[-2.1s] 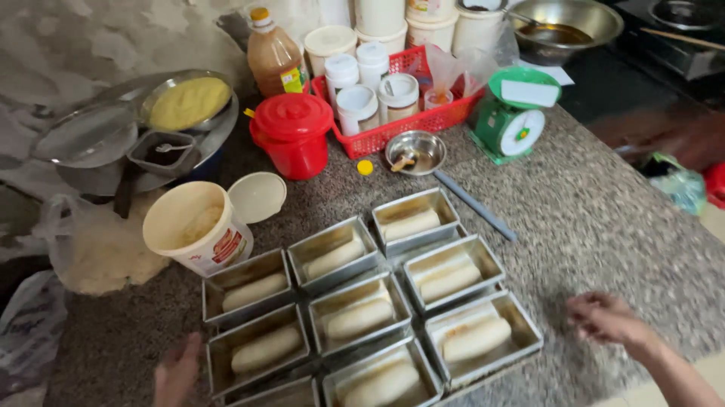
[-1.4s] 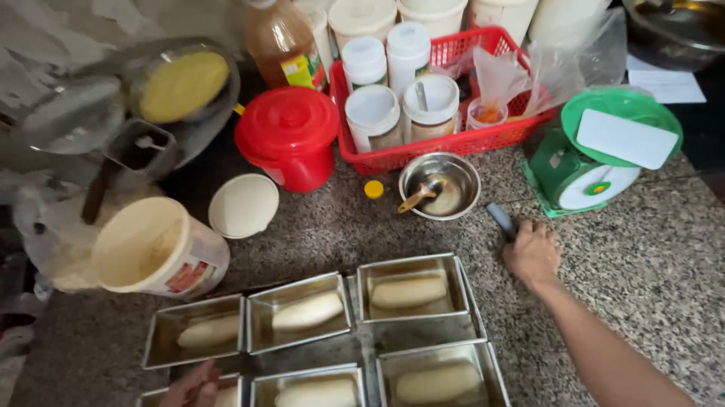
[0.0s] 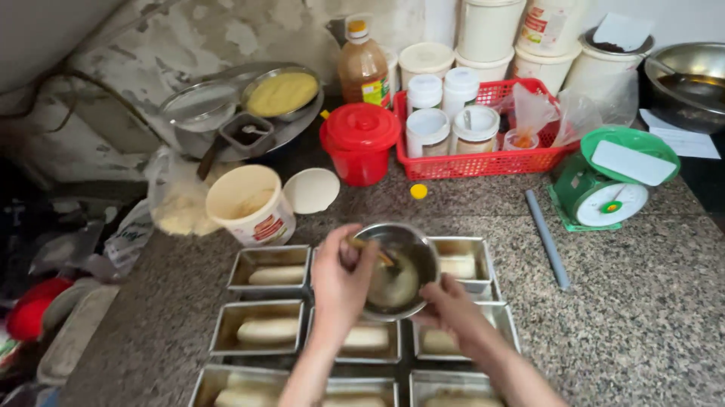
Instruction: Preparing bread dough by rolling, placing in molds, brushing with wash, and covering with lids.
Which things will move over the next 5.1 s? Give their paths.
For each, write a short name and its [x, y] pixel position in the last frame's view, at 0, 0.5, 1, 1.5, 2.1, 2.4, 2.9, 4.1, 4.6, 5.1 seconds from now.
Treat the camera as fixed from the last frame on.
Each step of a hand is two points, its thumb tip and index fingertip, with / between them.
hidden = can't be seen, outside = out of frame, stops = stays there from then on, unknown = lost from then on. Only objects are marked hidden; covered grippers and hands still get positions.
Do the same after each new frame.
small steel bowl: [390, 270] [323, 295] [325, 285] [332, 270] [364, 249] [369, 247] [364, 258] [319, 304] [346, 293] [435, 265]
wooden pastry brush: [374, 252] [271, 280] [255, 277] [269, 279] [281, 270] [289, 275] [240, 307] [203, 390] outside [280, 292]
left hand: [375, 248]/[357, 228] [257, 281]/[269, 285] [233, 270]/[237, 282] [250, 263]/[253, 276] [267, 256]/[264, 268] [279, 261]/[275, 269] [229, 296]/[232, 304] [205, 396]/[204, 404] [237, 400]/[239, 403] [283, 282]/[291, 288]
right hand: [426, 285]/[422, 278] [361, 308]/[358, 303] [361, 298]/[359, 296] [365, 289]/[364, 286] [392, 271]/[394, 266] [396, 271]/[398, 266] [394, 281]/[395, 279] [358, 320]/[358, 315] [385, 313]/[387, 311] [471, 285]/[469, 278]

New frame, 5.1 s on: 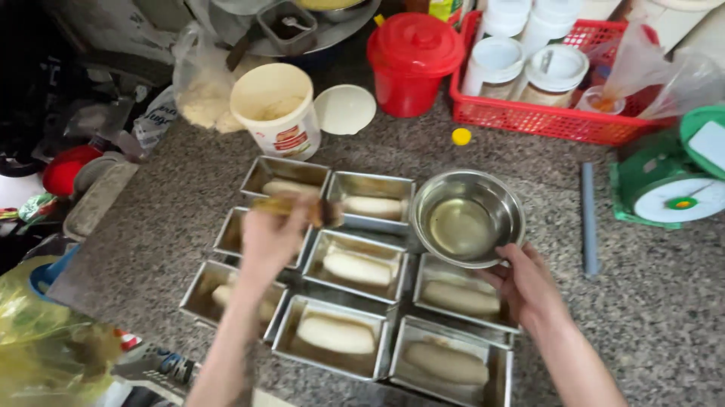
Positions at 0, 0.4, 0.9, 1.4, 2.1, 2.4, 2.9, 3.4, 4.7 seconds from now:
small steel bowl: [468, 218] [508, 216] [485, 221] [477, 232] [446, 246] [436, 245] [444, 251] [493, 277] [541, 259]
wooden pastry brush: [300, 209] [346, 184] [329, 185] [332, 248] [303, 254] [335, 328] [324, 338] [322, 332] [487, 188]
left hand: [306, 200]/[312, 208] [370, 187]/[359, 198] [341, 182]/[335, 192] [345, 254]/[342, 260] [323, 251]/[323, 263] [342, 324]/[346, 328] [335, 337]/[337, 335] [342, 321]/[335, 323] [509, 184]/[495, 191]
right hand: [501, 248]/[501, 241] [541, 245]/[536, 239] [517, 251]/[515, 247] [510, 264]/[507, 256] [483, 275]/[480, 271] [471, 277]/[467, 268] [484, 281]/[479, 276] [536, 301]/[529, 293] [582, 290]/[570, 281]

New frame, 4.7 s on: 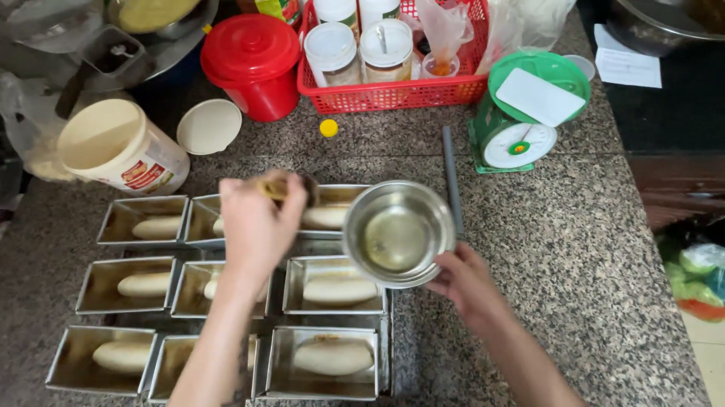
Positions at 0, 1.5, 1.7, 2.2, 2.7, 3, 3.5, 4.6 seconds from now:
small steel bowl: [399, 234] [448, 240] [448, 253] [452, 264] [432, 275] [430, 278] [425, 297] [439, 193]
wooden pastry brush: [283, 189] [306, 277] [361, 282] [290, 281] [285, 352] [309, 357] [320, 368] [389, 185]
left hand: [301, 180]/[297, 188] [323, 280]/[319, 281] [361, 280]/[361, 288] [306, 278]/[299, 283] [315, 349]/[312, 356] [332, 356]/[331, 357] [331, 374]/[331, 373] [319, 260]/[303, 235]
right hand: [434, 256]/[431, 247] [484, 265]/[480, 254] [483, 278]/[480, 264] [486, 286]/[480, 274] [470, 290]/[462, 283] [470, 297]/[462, 282] [466, 314]/[459, 303] [468, 212]/[466, 212]

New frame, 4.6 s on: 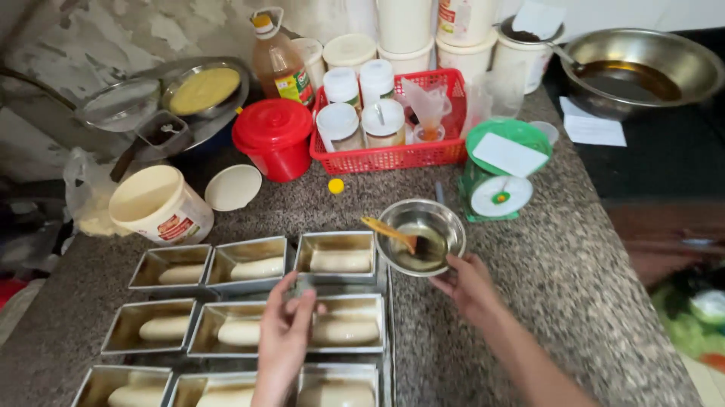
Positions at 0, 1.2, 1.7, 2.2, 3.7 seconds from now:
small steel bowl: [420, 237] [393, 198] stops
baking tray of loaf pans: [240, 331] [240, 335] [302, 353] [315, 359] [315, 359]
left hand: [311, 295]/[299, 274] outside outside outside outside
right hand: [449, 256]/[448, 257] [382, 347]/[391, 340] [469, 397]/[471, 383] [516, 343]/[531, 343] outside

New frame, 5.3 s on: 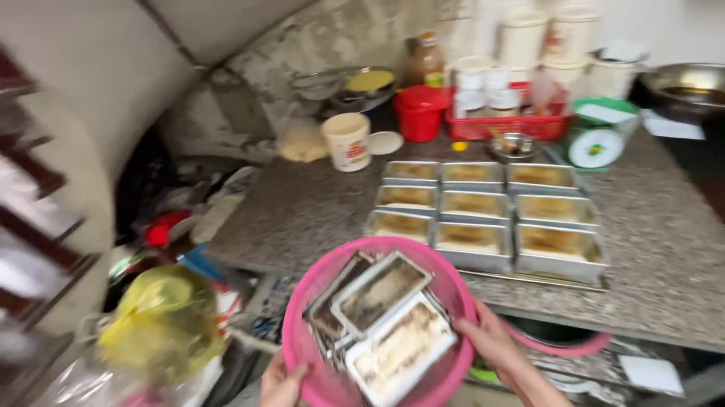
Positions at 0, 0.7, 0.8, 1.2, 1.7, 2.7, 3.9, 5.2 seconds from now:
round pink plastic basket: [379, 326] [283, 276] [281, 264] [265, 230] [249, 213] stops
stained metal loaf pan lid: [383, 292] [383, 292] [383, 292] [383, 292] [249, 187] [332, 238] [406, 264] [406, 264]
stained metal loaf pan lid: [401, 348] [401, 348] [401, 348] [401, 348] [401, 348] [401, 348] [401, 348] [322, 182]
right hand: [456, 326]/[454, 301] [327, 233]/[327, 241] [325, 225]/[322, 230] [314, 209]/[316, 205] [367, 209]/[365, 200] [428, 243]/[442, 229] [424, 226]/[430, 215] [436, 203]/[445, 206]

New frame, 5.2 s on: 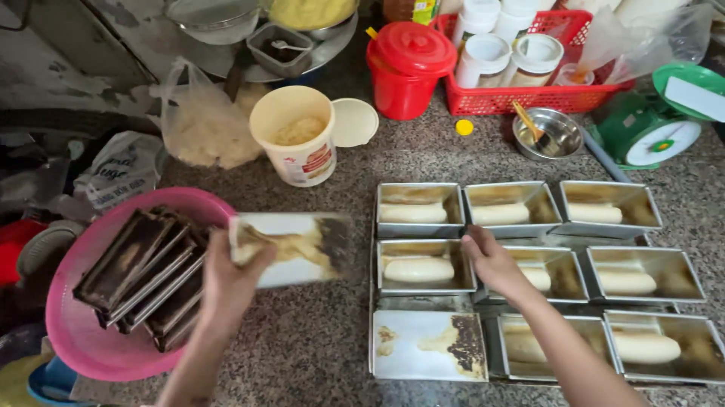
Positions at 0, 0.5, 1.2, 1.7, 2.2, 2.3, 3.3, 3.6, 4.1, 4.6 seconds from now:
stained metal loaf pan lid: [290, 249] [362, 266] [429, 267] stops
blackened metal loaf pan lid: [122, 258] [122, 258] [122, 258] [131, 263] [196, 194] [245, 197] [418, 201] [425, 202] [419, 199] [419, 199]
left hand: [269, 248]/[250, 235] [341, 264]/[331, 257] [299, 250]/[291, 235] [131, 297]/[120, 295] [164, 199]/[144, 197] [193, 193]/[179, 185] [393, 201]/[373, 189] [405, 199]/[380, 184] [264, 228]/[262, 216] [137, 284]/[130, 279]
right hand: [465, 238]/[469, 229] [468, 229]/[473, 228] [453, 237]/[462, 214] [341, 241]/[338, 223] [465, 182]/[462, 178] [474, 182]/[470, 180] [465, 188]/[464, 187] [460, 211]/[470, 184] [417, 188]/[424, 165] [359, 216]/[360, 196]

